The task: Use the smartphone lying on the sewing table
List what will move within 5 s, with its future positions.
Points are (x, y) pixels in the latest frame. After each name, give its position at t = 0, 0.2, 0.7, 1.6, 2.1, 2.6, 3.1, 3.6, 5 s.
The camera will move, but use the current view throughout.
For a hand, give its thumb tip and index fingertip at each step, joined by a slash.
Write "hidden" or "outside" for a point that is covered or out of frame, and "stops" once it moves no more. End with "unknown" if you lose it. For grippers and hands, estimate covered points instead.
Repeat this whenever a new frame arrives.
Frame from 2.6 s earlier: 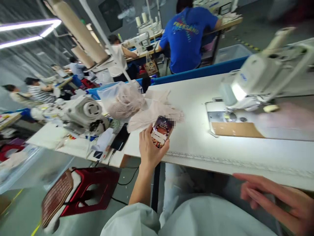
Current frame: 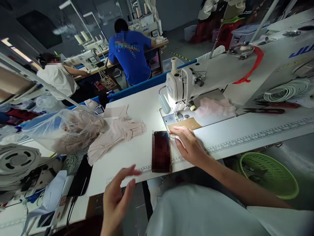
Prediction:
left hand: (132, 177)/(131, 166) (144, 166)/(142, 153) (151, 170)/(151, 158) (151, 168)/(151, 158) stops
right hand: (177, 138)/(169, 132) (176, 144)/(167, 139) (171, 152)/(160, 150) (177, 149)/(168, 147) (182, 148)/(173, 146) (175, 155)/(167, 154) (183, 151)/(176, 151) (187, 145)/(179, 145) (167, 143)/(160, 140)

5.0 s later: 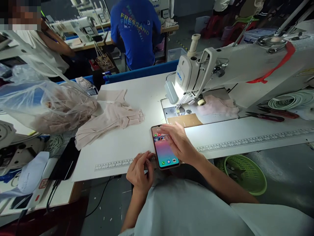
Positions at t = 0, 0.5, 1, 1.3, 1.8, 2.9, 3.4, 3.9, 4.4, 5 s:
right hand: (167, 136)/(159, 132) (186, 135)/(180, 129) (184, 154)/(175, 151) (176, 167)/(164, 165) (187, 159)/(177, 153) (187, 147)/(178, 141) (176, 132)/(170, 125) (177, 125)/(171, 125) (181, 128)/(175, 127) (181, 129)/(175, 128)

